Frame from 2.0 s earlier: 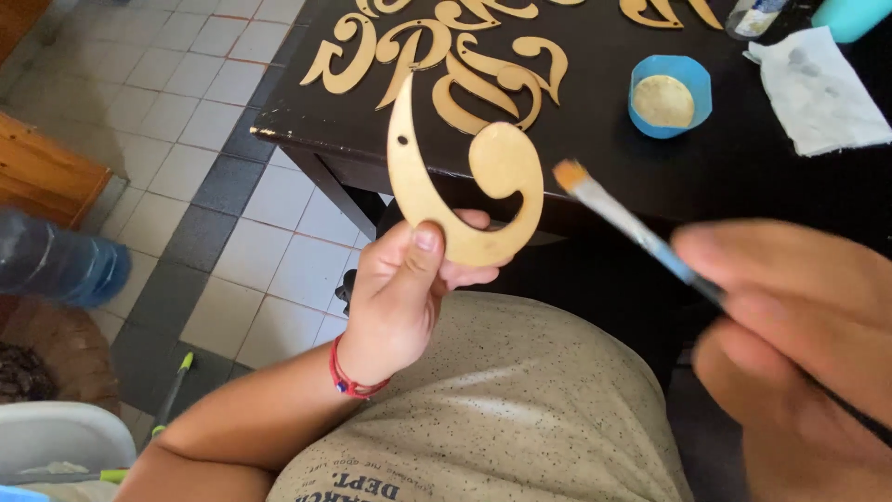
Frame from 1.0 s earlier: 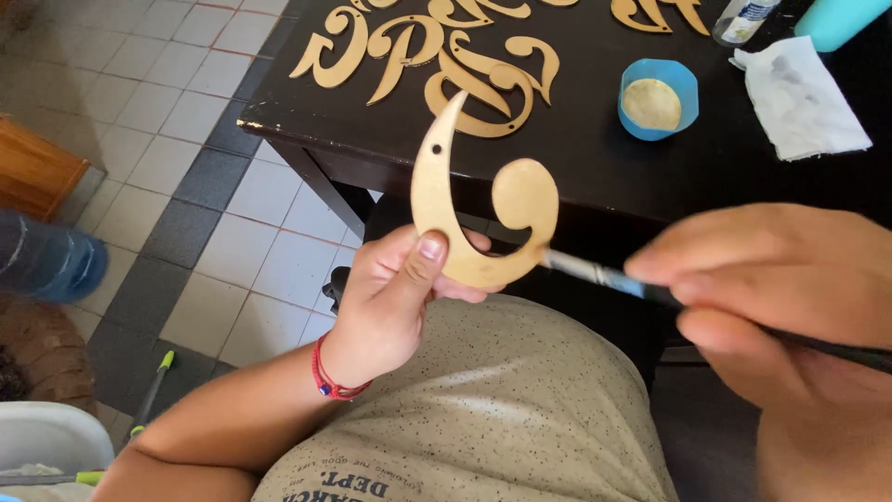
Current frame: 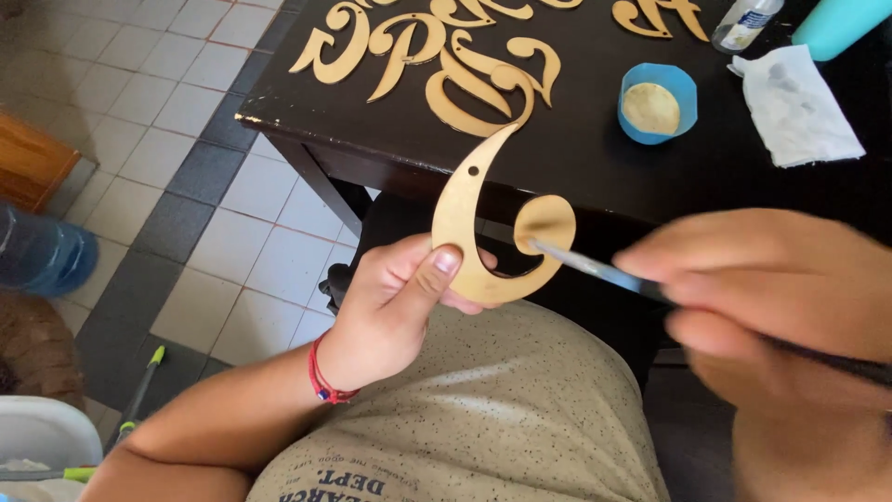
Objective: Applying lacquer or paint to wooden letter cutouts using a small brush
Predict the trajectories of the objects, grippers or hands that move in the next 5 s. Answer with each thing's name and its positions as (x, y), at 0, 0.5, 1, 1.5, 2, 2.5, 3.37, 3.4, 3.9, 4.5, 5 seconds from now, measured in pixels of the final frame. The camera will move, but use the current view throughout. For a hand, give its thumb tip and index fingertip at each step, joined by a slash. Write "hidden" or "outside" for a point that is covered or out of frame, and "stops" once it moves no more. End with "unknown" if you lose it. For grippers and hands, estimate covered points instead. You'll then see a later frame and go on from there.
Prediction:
wooden letter C cutout: (467, 272) (464, 271) (461, 261) (452, 280) (457, 220) (474, 162) (613, 54) (614, 54) (646, 67) (654, 69) (656, 59)
small black-handled paintbrush: (669, 296) (653, 303) (656, 366) (687, 242) (602, 199) (587, 226) (734, 57) (731, 58) (734, 41) (747, 52) (746, 47)
left hand: (451, 259)/(492, 266) (448, 251)/(488, 259) (442, 246)/(485, 256) (459, 265)/(461, 313) (384, 164)/(489, 249) (487, 307)/(431, 118) (551, 55)/(612, 43) (554, 56)/(612, 45) (592, 74)/(647, 67) (601, 69)/(656, 71) (607, 51)/(663, 63)
right hand: (684, 298)/(680, 277) (663, 328)/(652, 292) (671, 389)/(654, 357) (766, 215)/(701, 226) (621, 179)/(605, 194) (620, 217)/(586, 216) (699, 62)/(698, 64) (697, 63)/(697, 68) (703, 41)/(710, 65) (733, 34)/(725, 69) (725, 38)/(710, 70)

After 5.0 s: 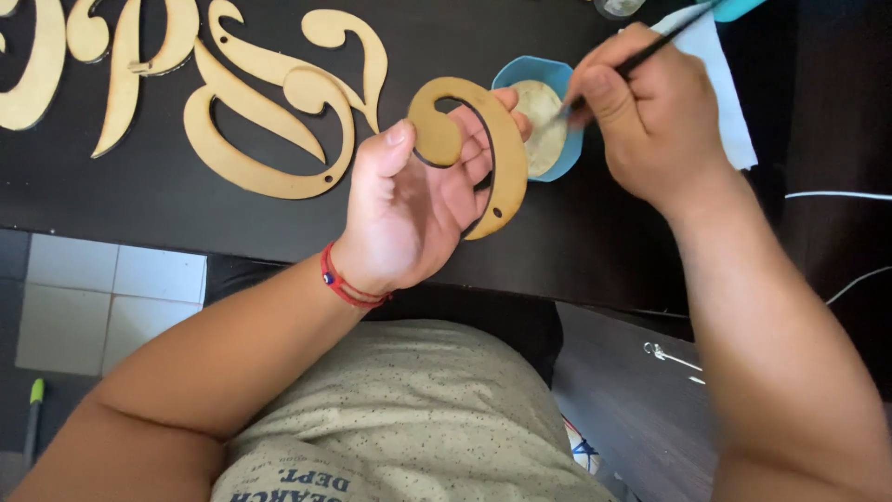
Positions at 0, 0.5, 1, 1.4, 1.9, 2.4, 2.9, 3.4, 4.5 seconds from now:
wooden letter C cutout: (491, 112) (488, 98) (414, 139) (281, 280) (189, 491) outside outside outside outside
small black-handled paintbrush: (616, 72) (605, 45) (681, 80) (479, 414) outside outside outside outside outside
left hand: (407, 124)/(508, 96) (393, 107)/(493, 103) (229, 217)/(440, 81) outside/(326, 159) outside/(240, 369) outside/(273, 474) outside/(266, 451) outside outside
right hand: (586, 65)/(575, 95) (576, 30)/(562, 68) (789, 39)/(695, 52) (516, 446)/(490, 359) outside outside outside outside outside

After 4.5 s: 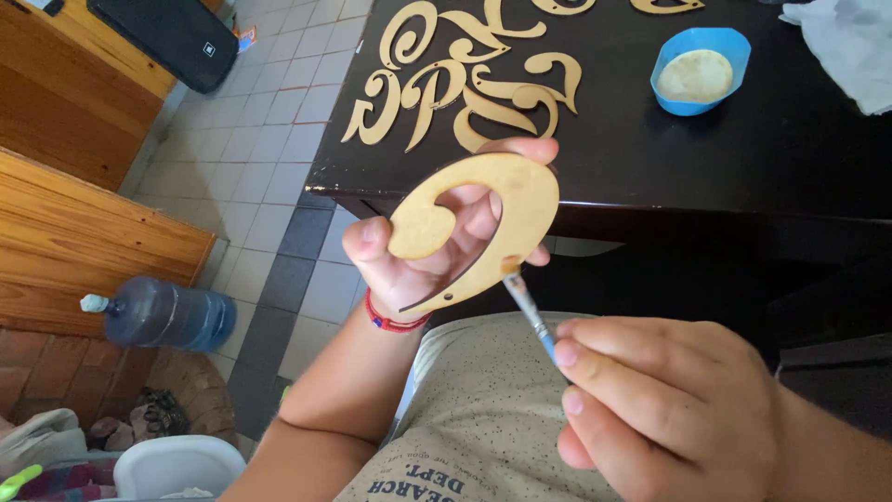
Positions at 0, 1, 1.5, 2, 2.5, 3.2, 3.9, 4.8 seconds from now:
wooden letter C cutout: (527, 192) (532, 176) (523, 172) (503, 169) (497, 162) (497, 173) (506, 201) (509, 213)
small black-handled paintbrush: (571, 379) (529, 400) (650, 333) (582, 387) (563, 402) (588, 397) (600, 400) (513, 424)
left hand: (369, 219)/(524, 171) (374, 223)/(528, 127) (365, 239)/(517, 138) (366, 261)/(453, 150) (367, 263)/(438, 172) (356, 286)/(442, 143) (347, 263)/(486, 151) (349, 263)/(505, 150)
right hand: (571, 433)/(587, 403) (542, 456)/(549, 415) (665, 355)/(663, 316) (586, 442)/(590, 394) (570, 471)/(573, 424) (612, 456)/(602, 416) (612, 455)/(606, 411) (542, 461)/(519, 399)

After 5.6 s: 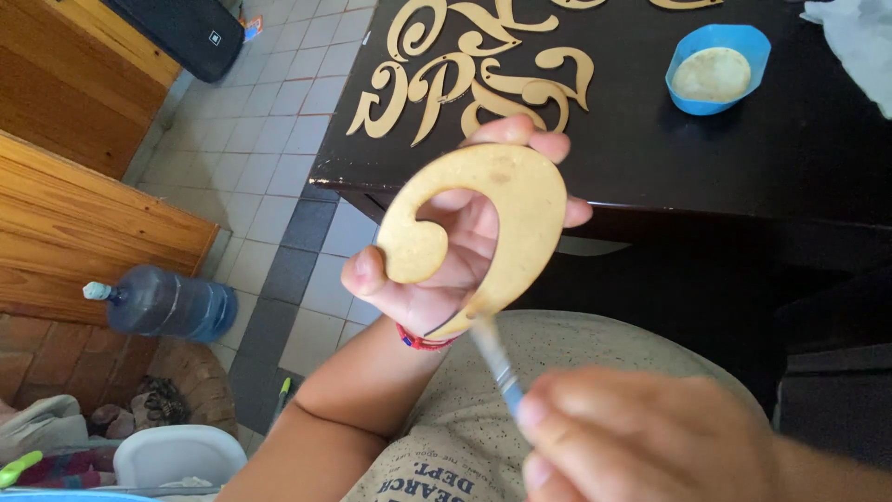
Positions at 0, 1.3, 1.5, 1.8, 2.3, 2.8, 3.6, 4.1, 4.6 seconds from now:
wooden letter C cutout: (527, 195) (547, 214) (564, 209) (568, 205) (551, 116) (620, 81) (670, 41) stops
small black-handled paintbrush: (534, 425) (716, 316) (705, 297) (601, 333) (879, 275) outside outside outside outside
left hand: (361, 258)/(505, 163) (393, 244)/(559, 170) (395, 251)/(577, 161) (424, 240)/(585, 168) (461, 126)/(523, 105) (570, 62)/(584, 36) outside outside outside
right hand: (544, 465)/(545, 404) (724, 428)/(720, 338) (698, 387)/(697, 315) (601, 417)/(602, 350) unknown

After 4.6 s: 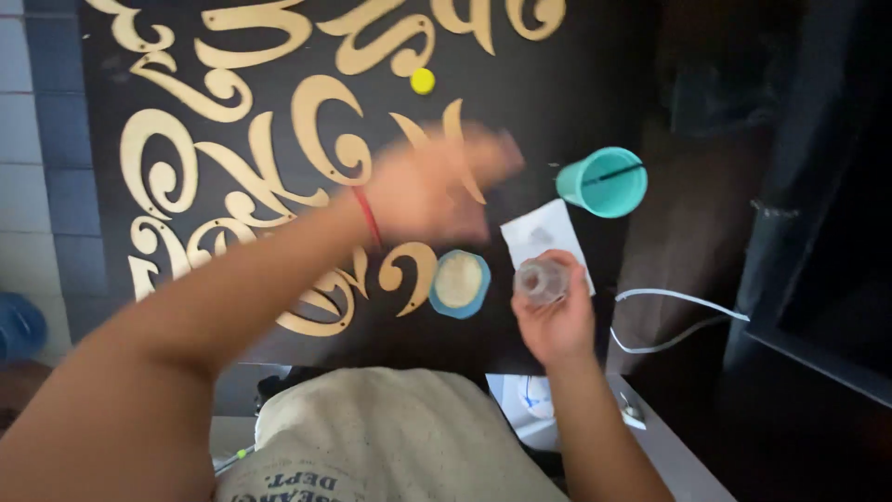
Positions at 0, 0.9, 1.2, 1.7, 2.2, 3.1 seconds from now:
small clear plastic bottle: (542, 282) (550, 254) (531, 265) (468, 307) (501, 298) (463, 256)
yellow bottle cap: (422, 81) (505, 217) (491, 259) (441, 291) (513, 296) hidden
left hand: (462, 220)/(501, 163) (493, 230)/(501, 201) (486, 282)/(492, 248) (468, 286)/(467, 288) (547, 297)/(545, 302) (526, 276)/(525, 272)
right hand: (580, 269)/(548, 264) (583, 237)/(563, 237) (570, 247)/(544, 245) (470, 333)/(490, 308) (537, 285)/(541, 271) (585, 205)/(657, 174)

